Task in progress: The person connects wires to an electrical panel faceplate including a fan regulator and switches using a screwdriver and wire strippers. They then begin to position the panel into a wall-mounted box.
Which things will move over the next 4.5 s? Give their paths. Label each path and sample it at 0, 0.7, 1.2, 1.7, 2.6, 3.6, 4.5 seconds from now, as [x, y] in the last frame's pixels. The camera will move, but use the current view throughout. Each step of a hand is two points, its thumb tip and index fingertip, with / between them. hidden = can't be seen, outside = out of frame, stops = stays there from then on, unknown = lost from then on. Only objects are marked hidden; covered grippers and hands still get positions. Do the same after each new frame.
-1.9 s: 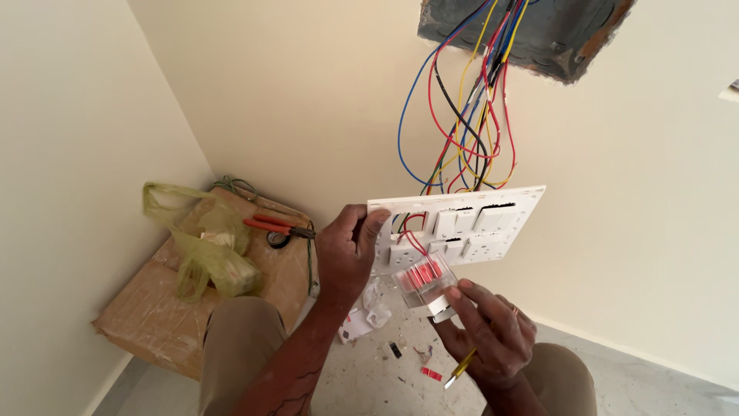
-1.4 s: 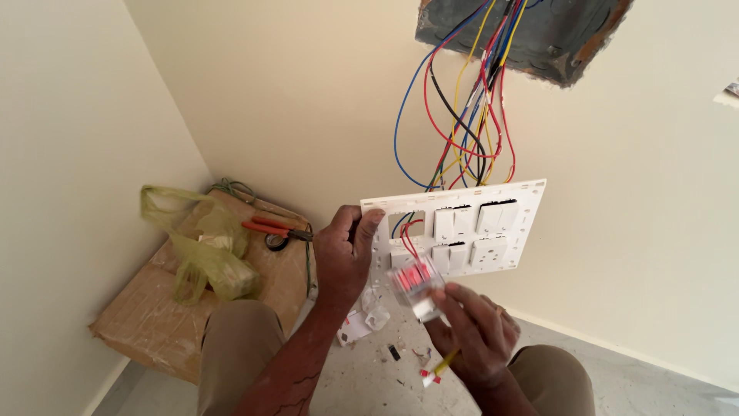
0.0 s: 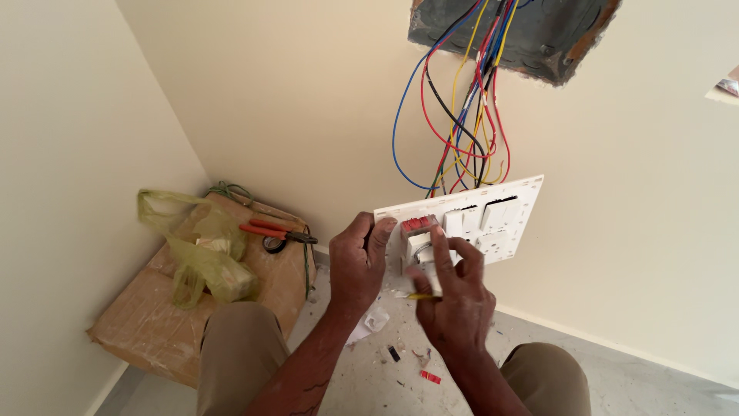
white switch panel faceplate: [460, 226] [464, 227] [450, 233] [436, 236] [452, 242] [444, 248] [445, 245]
clear and red fan regulator: [420, 235] [425, 233] [405, 225] [396, 227] [407, 233] stops
yellow tester screwdriver: [420, 297] [461, 277] [459, 234] [454, 256] [441, 268] [431, 272] [439, 268]
left hand: [392, 220]/[384, 233] [391, 215]/[389, 230] [378, 219]/[371, 233] [391, 248]/[370, 236] [404, 254]/[380, 249] [383, 257]/[369, 253] [390, 259]/[374, 258]
right hand: [410, 270]/[437, 229] [424, 250]/[447, 218] [412, 236]/[447, 203] [407, 250]/[431, 226] [417, 261]/[449, 227] [427, 264]/[453, 240] [428, 257]/[448, 233]

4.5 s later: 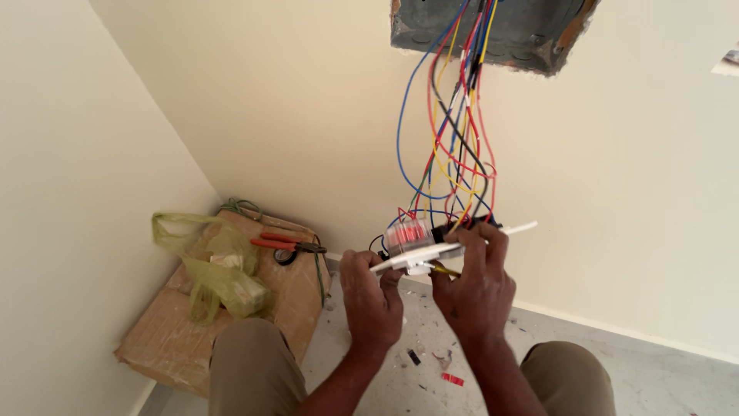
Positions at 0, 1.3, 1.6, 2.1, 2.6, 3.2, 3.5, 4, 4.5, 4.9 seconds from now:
white switch panel faceplate: [450, 246] [442, 231] [435, 223] [431, 224] [433, 219] [431, 218] [436, 217] [439, 224] stops
clear and red fan regulator: [409, 239] [407, 237] [398, 225] [396, 215] stops
yellow tester screwdriver: [446, 270] [435, 295] [446, 279] [443, 195] [446, 192] [451, 236] [452, 232] [423, 263] [292, 227] [256, 244]
red-handled pliers: [290, 244] [290, 244] [290, 244] [290, 244] [290, 244] [290, 244] [290, 244] [290, 244] [290, 244] [302, 255]
left hand: [396, 264]/[379, 264] [385, 257]/[397, 244] [377, 240]/[392, 232] [380, 238]/[388, 232] [383, 239]/[395, 223] [379, 228]/[370, 204] [401, 240]/[387, 210] [388, 260]/[412, 256] [298, 235]/[319, 261] [269, 244]/[286, 256]
right hand: [434, 259]/[452, 234] [446, 265]/[445, 259] [432, 265]/[430, 254] [411, 210]/[420, 211] [410, 212]/[415, 214] [402, 238]/[406, 231] [411, 227]/[416, 219] [414, 246]/[391, 232] [354, 230]/[325, 242] [329, 255]/[325, 262]

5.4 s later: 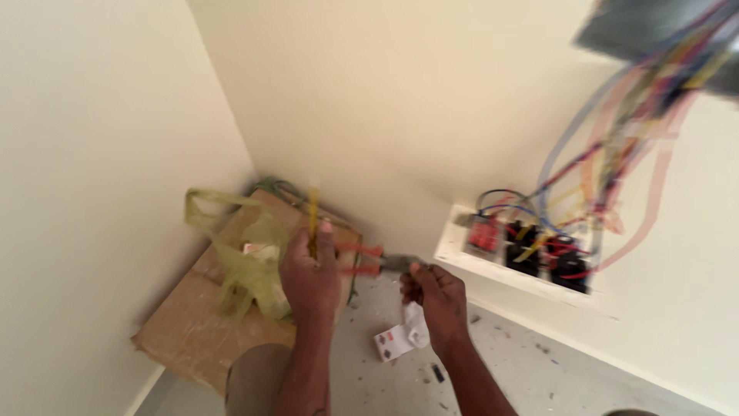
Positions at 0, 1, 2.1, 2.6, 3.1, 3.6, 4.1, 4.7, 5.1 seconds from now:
yellow tester screwdriver: [313, 222] [418, 234] [532, 266] [533, 267] [529, 263] [530, 264] [523, 271] [502, 263] [501, 263]
red-handled pliers: [375, 261] [476, 343] [522, 313] [526, 314] [525, 312] [518, 311] [519, 313] [507, 307] [505, 306]
left hand: [327, 224]/[327, 241] [446, 254]/[443, 255] [519, 281]/[504, 277] [518, 282]/[506, 278] [515, 281]/[498, 279] [514, 281]/[501, 280] [532, 325]/[485, 285] [493, 278]/[469, 278] [495, 271]/[471, 280]
right hand: [417, 266]/[409, 278] [473, 369]/[452, 346] [517, 347]/[517, 305] [526, 340]/[526, 313] [525, 337]/[529, 316] [515, 338]/[500, 320] [519, 346]/[508, 330] [509, 333]/[500, 329] [505, 336]/[495, 333]

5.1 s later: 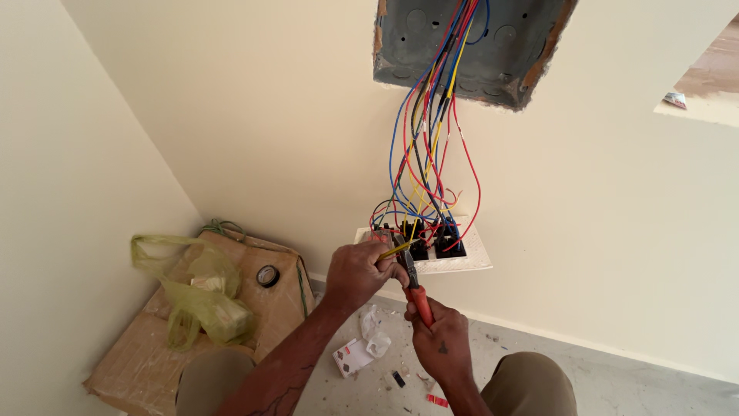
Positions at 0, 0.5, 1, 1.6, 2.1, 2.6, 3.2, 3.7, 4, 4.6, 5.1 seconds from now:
yellow tester screwdriver: [396, 250] [370, 238] [344, 259] [322, 265] [343, 262] [349, 253] [346, 251] [351, 256] stops
red-handled pliers: [415, 289] [408, 293] [405, 297] [360, 305] [376, 310] [370, 301] stops
left hand: [394, 257]/[373, 267] [396, 245]/[381, 251] [375, 265]/[368, 266] [351, 254]/[357, 274] [383, 260]/[387, 282] [390, 267]/[389, 274] [389, 267]/[386, 276] [391, 276]/[390, 283] stops
right hand: [417, 313]/[410, 313] [399, 305]/[394, 295] [396, 313]/[401, 299] [406, 249]/[410, 225] [392, 272]/[394, 267] [408, 276]/[408, 280] [401, 284]/[406, 267] [410, 281]/[401, 303] [409, 287]/[411, 269] [417, 280]/[407, 306] [400, 285]/[403, 275]

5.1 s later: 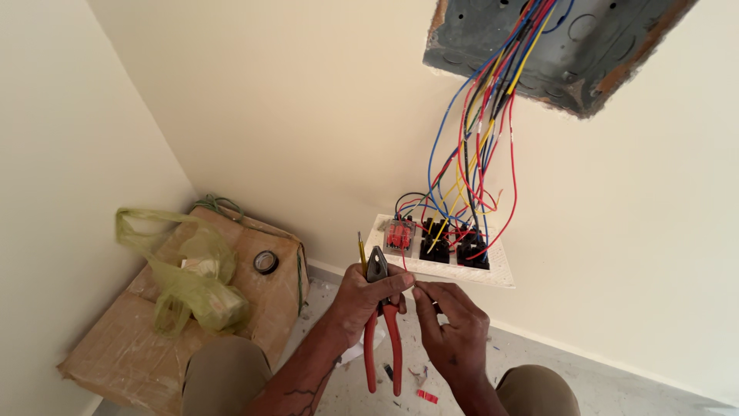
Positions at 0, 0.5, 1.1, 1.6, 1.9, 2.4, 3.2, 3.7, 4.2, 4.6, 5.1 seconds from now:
white switch panel faceplate: [436, 247] [436, 247] [436, 247] [436, 247] [436, 247] [436, 247] [436, 247] [431, 243] [421, 224] stops
yellow tester screwdriver: [363, 255] [361, 255] [362, 255] [363, 255] [336, 260] [385, 296] [472, 296] [481, 293] [484, 287] [500, 252] [479, 236]
red-handled pliers: [381, 310] [381, 309] [384, 310] [387, 314] [375, 310] [366, 304] [343, 300] [383, 311] [378, 296] [378, 293] [377, 290]
left hand: [409, 277]/[405, 283] [407, 277]/[404, 284] [410, 279]/[406, 285] [408, 275]/[405, 284] [384, 274]/[382, 272] [363, 255]/[362, 266] [332, 236]/[334, 261] [395, 251]/[394, 254] [396, 262]/[387, 258] [401, 263]/[390, 246] [399, 264]/[390, 246]
right hand: [418, 292]/[420, 280] [424, 287]/[416, 282] [418, 290]/[419, 282] [419, 285]/[421, 280] [398, 316]/[388, 310] [410, 310]/[406, 308] [508, 286]/[513, 271] [512, 289]/[509, 281] [480, 288]/[541, 262] [483, 256]/[559, 227] [461, 224]/[489, 223]

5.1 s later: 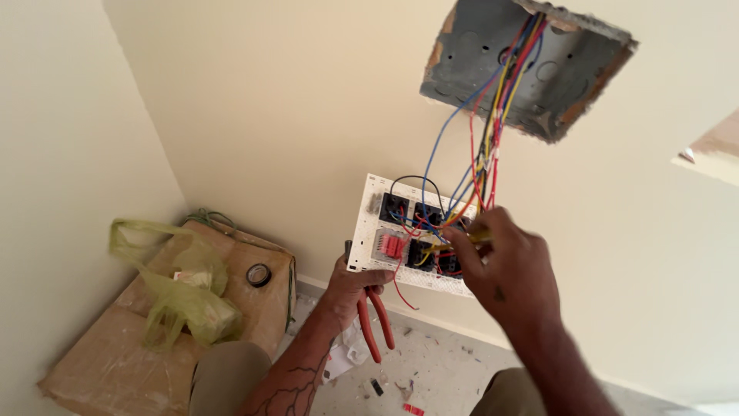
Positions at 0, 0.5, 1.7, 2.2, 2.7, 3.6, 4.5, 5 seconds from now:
yellow tester screwdriver: [464, 245] [449, 245] [454, 247] [453, 248] [451, 253] [454, 257] [386, 282] [406, 287]
right hand: [449, 234]/[472, 233] [448, 249]/[452, 242] [450, 253]/[455, 242] [451, 254]/[458, 249] [446, 259]/[449, 249] [467, 266]/[465, 253] [410, 299]/[416, 304] [399, 286]/[403, 278]

